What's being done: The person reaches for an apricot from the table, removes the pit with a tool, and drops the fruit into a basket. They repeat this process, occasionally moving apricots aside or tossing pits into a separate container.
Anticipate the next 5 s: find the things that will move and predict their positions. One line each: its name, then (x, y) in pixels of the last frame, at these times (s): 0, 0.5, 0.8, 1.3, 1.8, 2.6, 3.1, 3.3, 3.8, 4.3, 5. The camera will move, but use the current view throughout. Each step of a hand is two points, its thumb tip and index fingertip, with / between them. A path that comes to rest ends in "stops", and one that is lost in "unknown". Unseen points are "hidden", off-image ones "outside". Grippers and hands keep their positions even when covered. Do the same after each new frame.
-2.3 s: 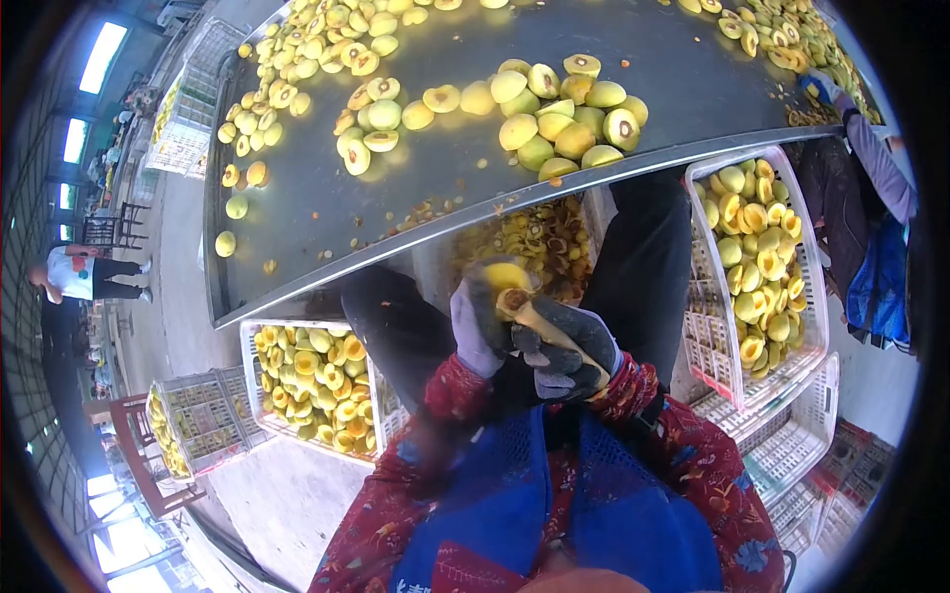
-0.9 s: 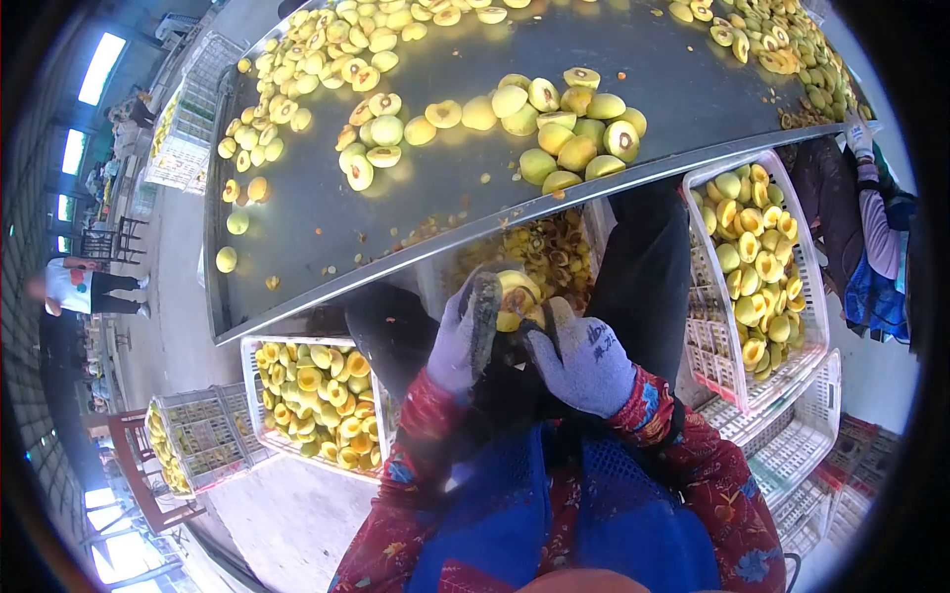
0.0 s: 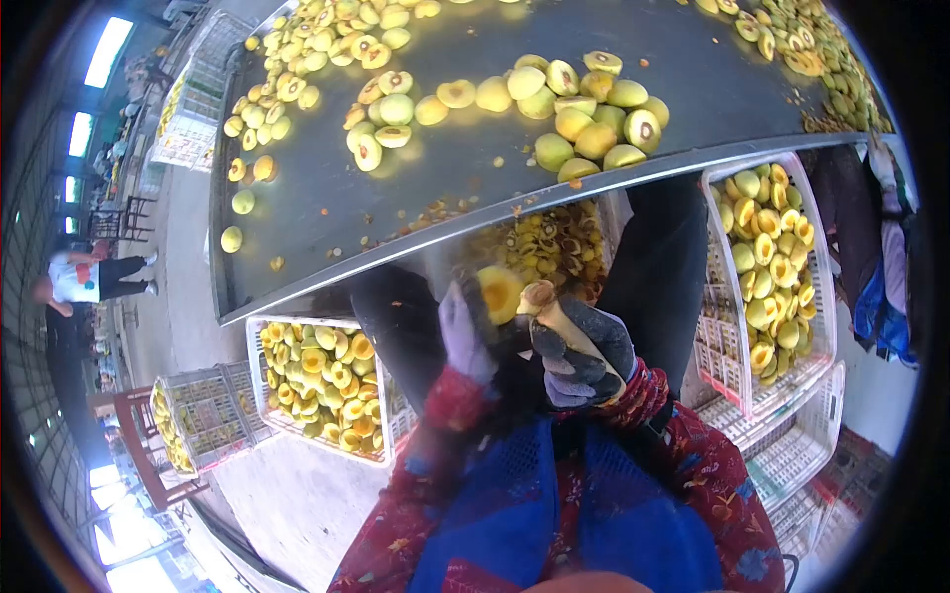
wooden-handled pitting tool: (564, 329) (569, 309) (568, 311) (538, 317) (535, 332) (544, 326) (573, 314) (593, 304) (542, 315) (560, 382) (564, 320)
pale yellow apricot half: (368, 153) (368, 153) (382, 166) (507, 292) (519, 295) (466, 300) hidden hidden hidden hidden hidden
yellow apricot half: (393, 136) (393, 136) (393, 136) (393, 136) (393, 136) (393, 136) (393, 136) (407, 136) (511, 289) (539, 308) hidden
left hand: (479, 290)/(475, 272) (349, 158)/(328, 153) (388, 169)/(374, 155) (470, 277)/(500, 268) (483, 288)/(499, 277) (430, 297)/(445, 287) (372, 153)/(345, 148) (420, 142)/(389, 125) (480, 265)/(511, 255) (506, 290)/(534, 283) (482, 201)/(467, 170)
right hand: (575, 304)/(546, 326) (565, 280)/(538, 287) (561, 283)/(540, 298) (524, 337)/(545, 304) (528, 353)/(523, 338) (550, 298)/(532, 335) (564, 280)/(550, 303) (587, 274)/(578, 296) (541, 340)/(556, 310) (543, 355)/(533, 358) (555, 295)/(541, 314)

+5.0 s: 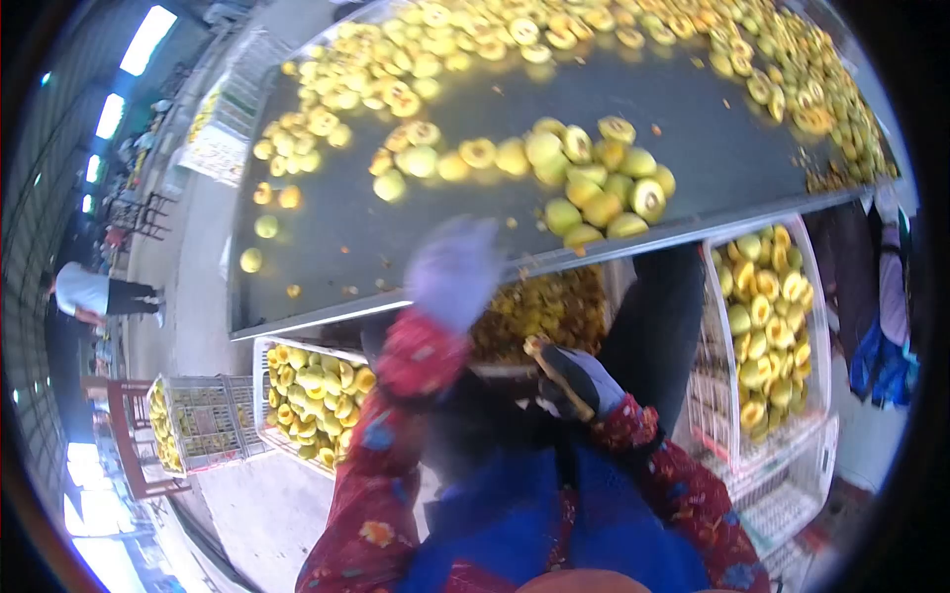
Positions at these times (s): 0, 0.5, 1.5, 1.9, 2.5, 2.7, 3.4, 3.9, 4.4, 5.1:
wooden-handled pitting tool: (557, 375) (569, 381) (518, 380) (523, 382) (546, 412) (543, 425) (522, 403) (561, 371) (566, 364) (496, 373)
yellow-green apricot half: (563, 218) (495, 228) (486, 368) (506, 356) (525, 358) (531, 369) (521, 377) hidden hidden hidden
pale yellow apricot half: (389, 185) (389, 185) (389, 185) (389, 185) (389, 185) (389, 185) (389, 185) (389, 185) (414, 230) (478, 344)
left hand: (492, 263)/(481, 233) (497, 236)/(498, 206) (460, 366)/(484, 334) (472, 353)/(495, 336) (507, 358)/(507, 346) (513, 363)/(524, 352) (509, 375)/(519, 364) (351, 262)/(332, 247) (417, 211)/(406, 202) (440, 328)/(471, 315)
right hand: (550, 352)/(536, 368) (559, 359)/(545, 357) (514, 408)/(530, 375) (521, 402)/(533, 376) (535, 412)/(527, 401) (536, 394)/(520, 422) (522, 418)/(530, 404) (549, 354)/(548, 375) (554, 340)/(549, 355) (501, 400)/(500, 373)

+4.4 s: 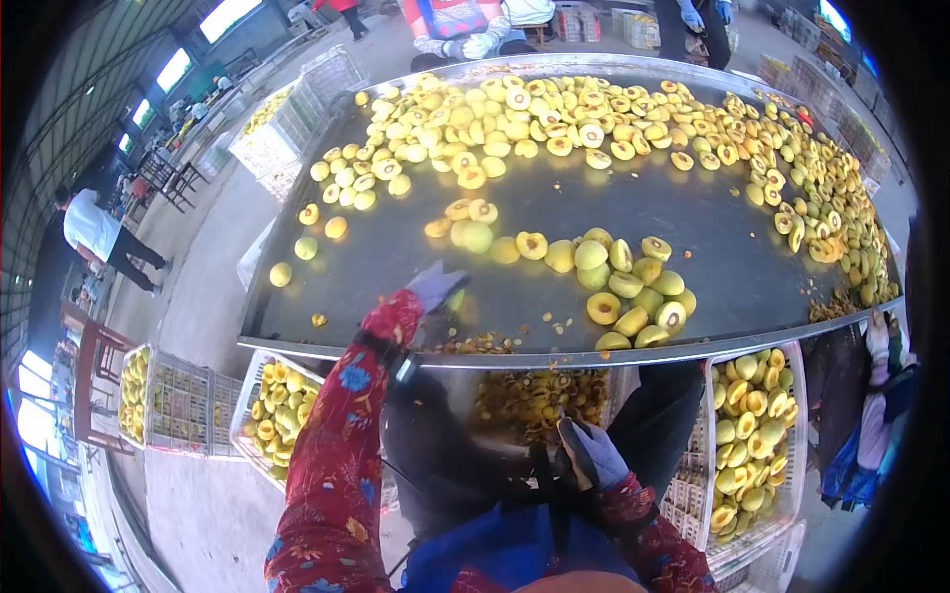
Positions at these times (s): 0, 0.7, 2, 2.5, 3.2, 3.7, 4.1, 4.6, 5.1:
wooden-handled pitting tool: (573, 449) (522, 446) (563, 441) (573, 446) (520, 455) (517, 467) (527, 473) (549, 493) (556, 484)
pale yellow apricot half: (457, 299) (506, 422) hidden hidden hidden hidden hidden hidden hidden
pale green apricot half: (477, 237) (477, 237) (477, 237) (470, 261) (502, 433) (509, 432) (518, 440) (525, 449) (541, 451)
left hand: (469, 284)/(457, 273) (484, 398)/(509, 392) (401, 347)/(385, 321) (482, 272)/(470, 254) (474, 416)/(505, 408) (485, 428)/(492, 413) (514, 437)/(518, 431) (513, 444)/(530, 431) (536, 455)/(541, 442)
right hand: (568, 427)/(559, 440) (521, 470)/(525, 447) (566, 419)/(539, 419) (573, 422)/(554, 433) (514, 480)/(518, 461) (512, 486)/(512, 457) (521, 483)/(507, 462) (546, 462)/(533, 480) (557, 461)/(535, 473)

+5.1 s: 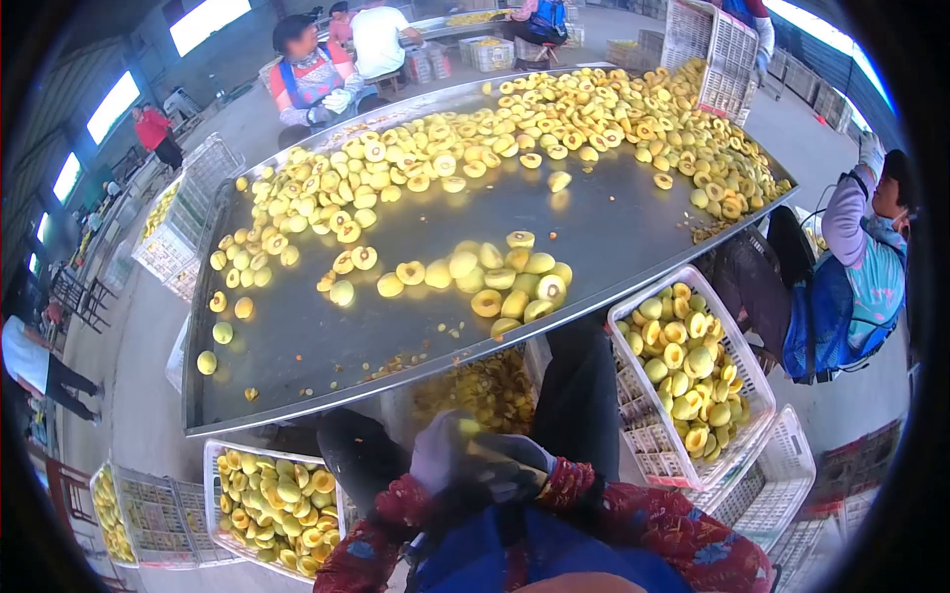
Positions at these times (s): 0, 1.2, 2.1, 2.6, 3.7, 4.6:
wooden-handled pitting tool: (502, 460) (501, 419) (469, 391) (465, 420) (515, 425) (513, 431)
yellow apricot half: (411, 273) (411, 273) (435, 362) (454, 400) hidden hidden
golden apricot half: (390, 285) (390, 285) (390, 285) (390, 285) (390, 285) (397, 341)
left hand: (467, 434)/(467, 423) (320, 423)/(292, 415) (423, 366)/(424, 351) (425, 393)/(442, 388) (311, 430)/(294, 417) (397, 360)/(397, 334)
right hand: (494, 441)/(478, 456) (485, 404)/(478, 419) (472, 407)/(480, 388) (464, 435)/(475, 419) (501, 402)/(495, 420) (499, 432)/(493, 408)

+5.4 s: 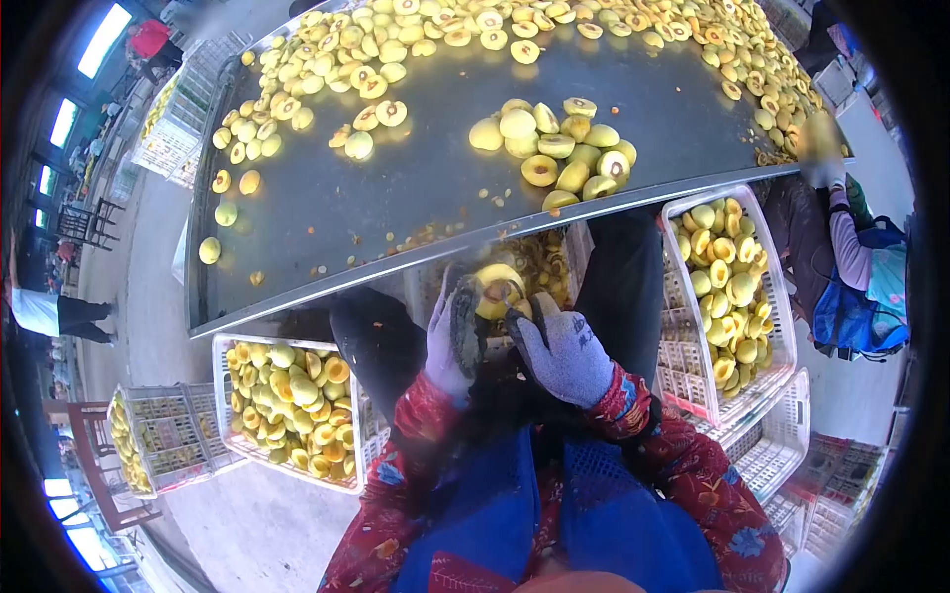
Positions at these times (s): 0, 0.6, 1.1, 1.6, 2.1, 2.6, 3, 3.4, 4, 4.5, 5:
wooden-handled pitting tool: (522, 311) (534, 355) (562, 351) (560, 327) (585, 319) (568, 277) (542, 300) (552, 345) (536, 314) (557, 346) (540, 355)
golden apricot half: (499, 291) (515, 294) (530, 301) hidden hidden hidden hidden hidden hidden hidden hidden
pale yellow-green apricot half: (518, 125) (518, 125) (518, 125) (518, 125) (523, 122) (497, 211) (516, 279) (520, 280) (508, 299) (514, 296) (507, 301)
left hand: (470, 288)/(476, 259) (488, 287)/(494, 272) (506, 291)/(527, 289) (353, 341)/(332, 328) (526, 137)/(516, 104) (463, 207)/(481, 199) (484, 263)/(504, 254) (500, 278)/(508, 265) (485, 284)/(500, 275) (498, 297)/(509, 284) (486, 302)/(490, 290)
right hand: (519, 331)/(530, 303) (520, 346)/(520, 324) (547, 321)/(540, 337) (554, 322)/(527, 310) (574, 288)/(570, 317) (562, 303)/(563, 288) (538, 317)/(551, 295) (531, 313)/(522, 323) (533, 337)/(532, 317) (544, 310)/(531, 335) (522, 331)/(522, 344)

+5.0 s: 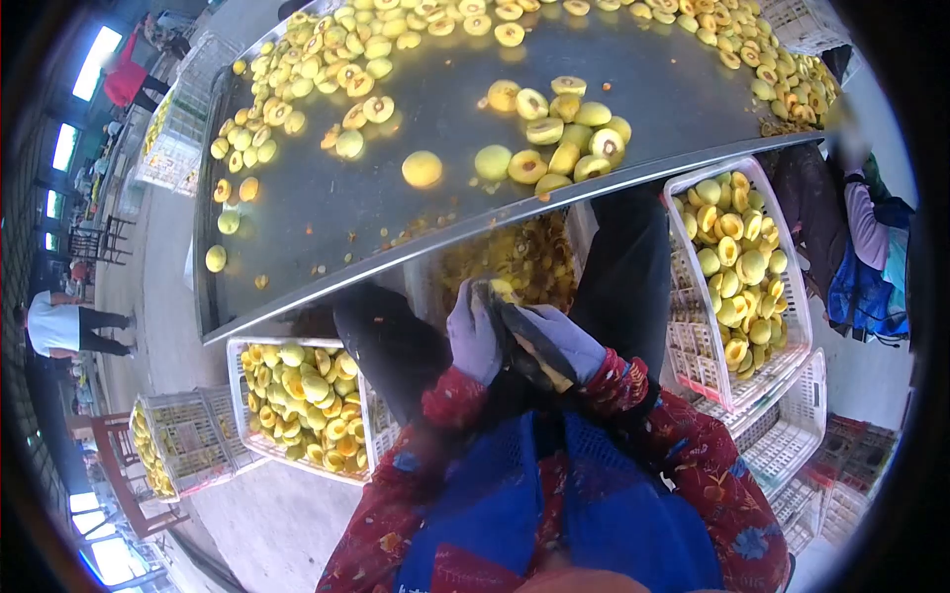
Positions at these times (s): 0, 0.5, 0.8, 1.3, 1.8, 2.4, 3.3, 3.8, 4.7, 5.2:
wooden-handled pitting tool: (530, 347) (534, 332) (554, 338) (554, 330) (565, 317) (531, 295) (530, 363) (546, 304) (529, 278) (507, 324)
golden apricot half: (422, 169) (422, 169) (422, 169) (422, 169) (419, 159) (450, 259) (500, 297) hidden hidden hidden
green apricot half: (493, 162) (493, 162) (493, 162) (493, 162) (493, 162) (493, 162) (493, 162) (493, 162) (473, 242) (491, 290)
left hand: (477, 294)/(482, 281) (487, 291)/(497, 284) (497, 287)/(513, 279) (340, 334)/(309, 327) (451, 166)/(425, 145) (406, 241)/(434, 225) (462, 289)/(482, 277) (363, 322)/(350, 311) (438, 226)/(469, 216) (463, 279)/(476, 268)
right hand: (509, 323)/(513, 335) (522, 340)/(513, 322) (540, 309)/(536, 334) (542, 294)/(528, 313) (542, 305)/(532, 300) (538, 319)/(542, 293) (514, 333)/(508, 355) (543, 279)/(520, 307) (531, 302)/(537, 271) (509, 349)/(507, 324)

